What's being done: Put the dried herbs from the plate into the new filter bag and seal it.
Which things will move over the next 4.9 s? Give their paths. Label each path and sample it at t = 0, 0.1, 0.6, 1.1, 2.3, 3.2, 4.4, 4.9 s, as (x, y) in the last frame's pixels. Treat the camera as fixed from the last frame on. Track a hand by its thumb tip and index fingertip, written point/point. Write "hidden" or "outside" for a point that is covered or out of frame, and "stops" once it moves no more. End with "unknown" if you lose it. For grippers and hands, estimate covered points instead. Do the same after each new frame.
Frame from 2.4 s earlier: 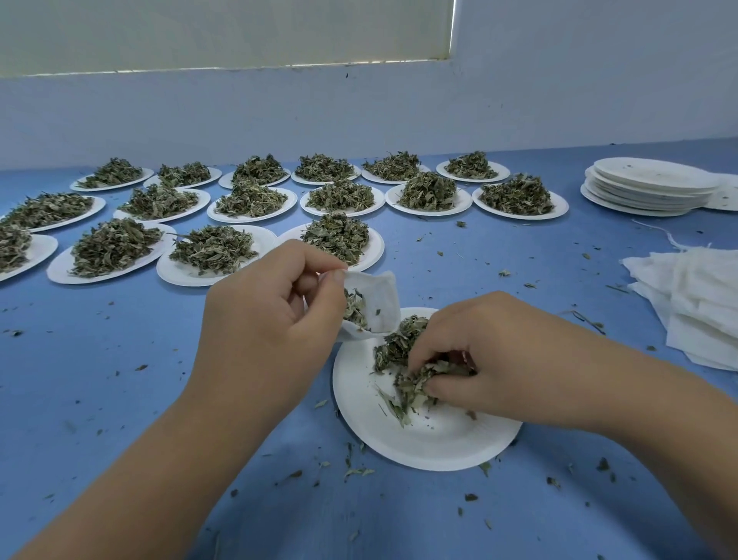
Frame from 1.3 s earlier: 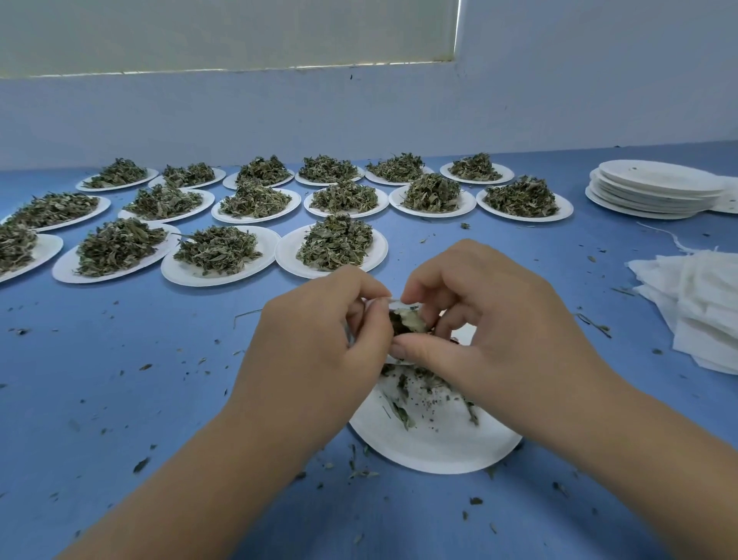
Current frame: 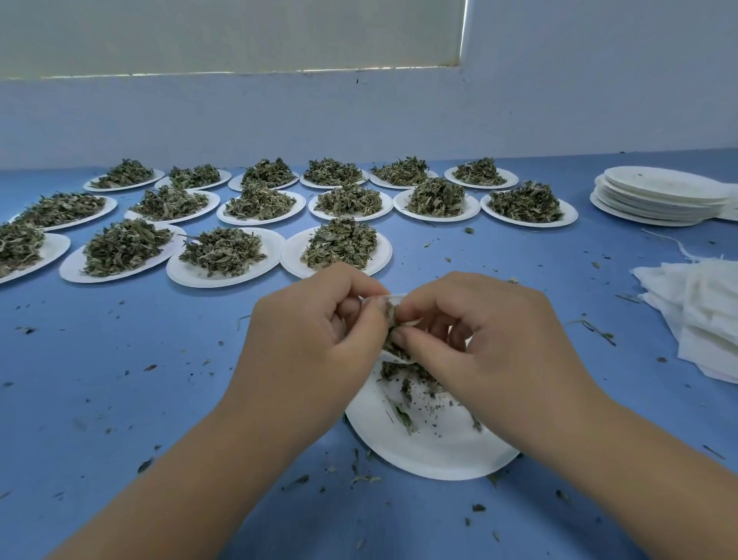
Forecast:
white filter bag: (394, 329) (397, 324) (376, 322) (373, 317) (380, 324) (374, 314) (413, 343) (408, 335)
bunch of dried herbs: (397, 337) (398, 338) (415, 379) (415, 379) (434, 372) (434, 374) (445, 342) (446, 344)
left hand: (384, 300)/(393, 308) (387, 305)/(400, 311) (370, 292)/(386, 300) (350, 276)/(367, 282) (358, 288)/(373, 292) (348, 277)/(364, 276) (387, 309)/(395, 308) (405, 324)/(415, 326)
right hand: (397, 334)/(392, 326) (395, 334)/(383, 334) (353, 388)/(349, 355) (467, 376)/(430, 335) (438, 424)/(399, 372) (441, 401)/(433, 409) (437, 343)/(444, 345) (407, 337)/(416, 334)

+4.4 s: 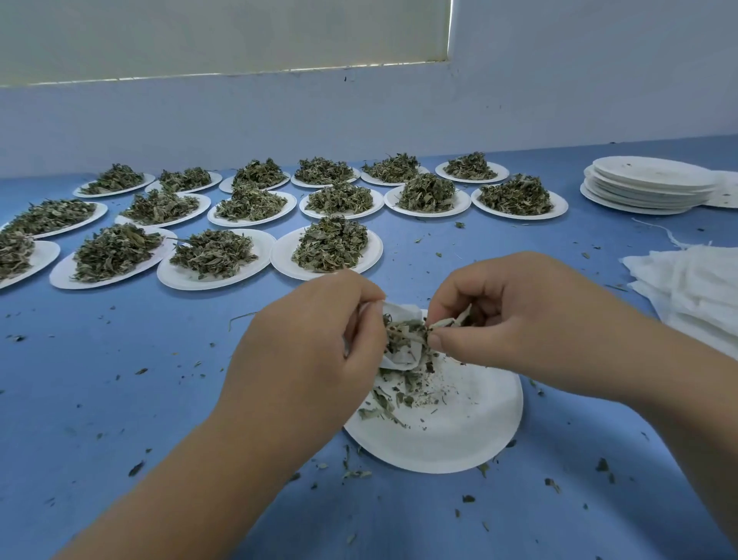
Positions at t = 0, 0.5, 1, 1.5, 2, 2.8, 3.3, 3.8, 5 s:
white filter bag: (399, 337) (395, 330) (397, 335) (399, 339) (386, 330) (385, 326) (375, 317) (367, 338) (307, 292)
bunch of dried herbs: (429, 335) (431, 337) (414, 324) (406, 324) (389, 329) (386, 319) (398, 370) (398, 370) (404, 373)
left hand: (372, 305)/(380, 303) (391, 319)/(401, 321) (382, 309)/(395, 316) (382, 307)/(398, 314) (367, 295)/(386, 301) (369, 292)/(384, 298) (352, 277)/(367, 286) (362, 283)/(378, 288) (277, 234)/(294, 238)
right hand: (423, 337)/(429, 339) (393, 332)/(403, 329) (377, 353)/(391, 311) (381, 336)/(393, 318) (401, 319)/(379, 311) (398, 327)/(388, 319) (414, 305)/(392, 307) (365, 363)/(347, 341) (353, 413)/(354, 335)

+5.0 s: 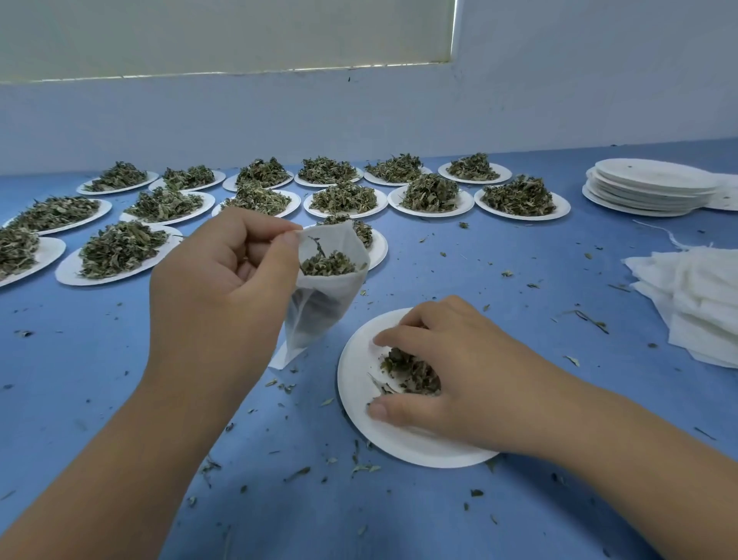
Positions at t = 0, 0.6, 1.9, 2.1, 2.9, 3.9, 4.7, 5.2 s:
white filter bag: (319, 289) (331, 283) (379, 315) (398, 331) (398, 331) (393, 331) (378, 315) (363, 309)
bunch of dried herbs: (413, 369) (412, 362) (433, 311) (428, 323) (430, 331) (397, 332) (376, 313) (362, 301)
left hand: (290, 232)/(307, 235) (300, 237)/(318, 235) (352, 279)/(361, 284) (381, 296)/(387, 306) (393, 305)/(401, 316) (382, 298)/(398, 304) (363, 280)/(381, 286) (339, 260)/(356, 267)
right hand: (363, 408)/(362, 332) (375, 384)/(369, 326) (415, 319)/(403, 308) (408, 330)/(391, 331) (403, 329)/(392, 329) (406, 321)/(380, 322) (444, 343)/(349, 321) (459, 298)/(424, 311)

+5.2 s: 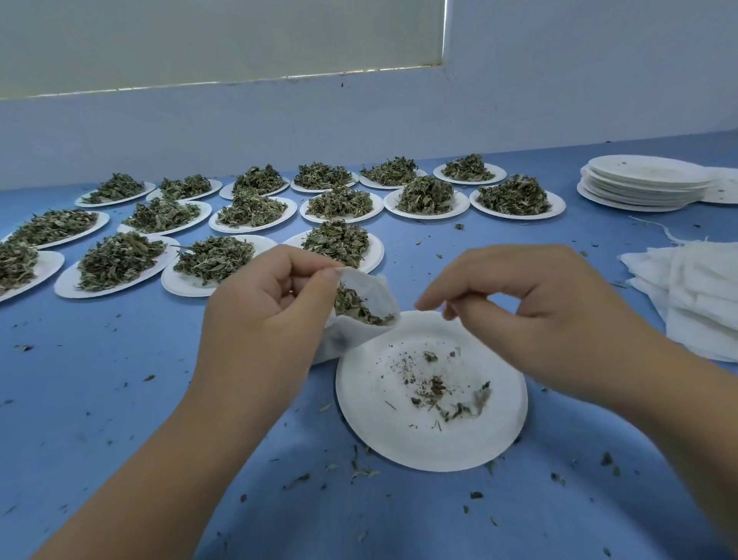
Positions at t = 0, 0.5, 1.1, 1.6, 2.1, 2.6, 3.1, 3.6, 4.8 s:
white filter bag: (357, 314) (362, 319) (364, 318) (364, 319) (366, 321) (367, 320) (371, 322) (372, 323) (382, 334)
bunch of dried herbs: (356, 306) (362, 313) (364, 314) (364, 316) (365, 317) (365, 317) (370, 319) (371, 322) (384, 334)
left hand: (333, 266)/(350, 273) (341, 273)/(358, 279) (344, 275)/(358, 282) (345, 274)/(359, 283) (347, 276)/(361, 287) (345, 276)/(360, 284) (350, 280)/(364, 288) (351, 280)/(366, 289) (368, 299)/(387, 306)
right hand: (453, 300)/(418, 314) (431, 350)/(417, 349) (434, 354)/(433, 372) (446, 377)/(414, 393) (477, 387)/(470, 395) (436, 398)/(463, 398) (440, 399)/(443, 407) (442, 403)/(434, 414) (396, 325)/(382, 329)

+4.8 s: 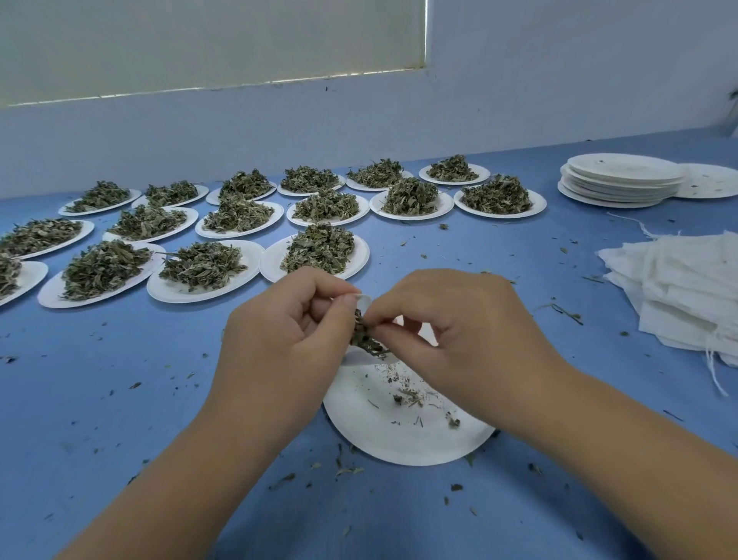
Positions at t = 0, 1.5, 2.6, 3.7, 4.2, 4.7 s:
white filter bag: (362, 334) (363, 335) (291, 304) (302, 344) (305, 344) (282, 287)
bunch of dried herbs: (364, 334) (359, 329) hidden hidden hidden (295, 297)
left hand: (348, 301)/(366, 307) (348, 300)/(363, 306) (305, 273)/(317, 282) (347, 289)/(359, 299) (340, 291)/(352, 299) (256, 243)/(279, 255)
right hand: (376, 325)/(362, 329) (354, 343)/(368, 345) (308, 309)/(312, 301) (322, 309)/(312, 315) (323, 313)/(315, 323) (276, 348)/(272, 262)

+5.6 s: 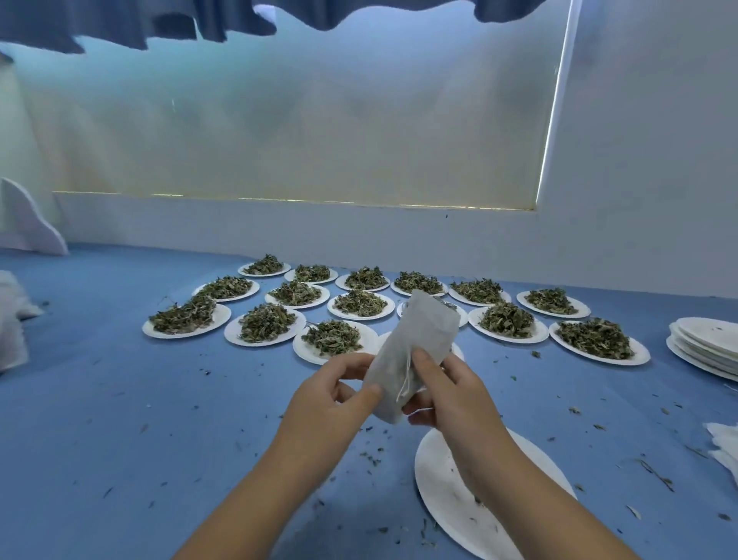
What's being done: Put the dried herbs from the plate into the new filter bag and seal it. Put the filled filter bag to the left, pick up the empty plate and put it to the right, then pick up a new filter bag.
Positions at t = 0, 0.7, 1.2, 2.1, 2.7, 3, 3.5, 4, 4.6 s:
white filter bag: (409, 356) outside outside outside hidden hidden hidden hidden hidden
white paper plate: (494, 491) (494, 491) (494, 491) (494, 491) (494, 491) (494, 491) (509, 460) (706, 366) outside
left hand: (382, 383)/(387, 361) outside outside (36, 370)/(40, 372) (394, 385)/(397, 397) (433, 432)/(433, 442) (444, 427)/(449, 417) (520, 389)/(525, 383) (531, 403)/(539, 414)
right hand: (411, 350)/(403, 362) (86, 364)/(79, 396) (127, 355)/(88, 391) (126, 352)/(98, 398) (445, 413)/(436, 421) (577, 447)/(579, 471) (587, 452)/(579, 455) outside outside

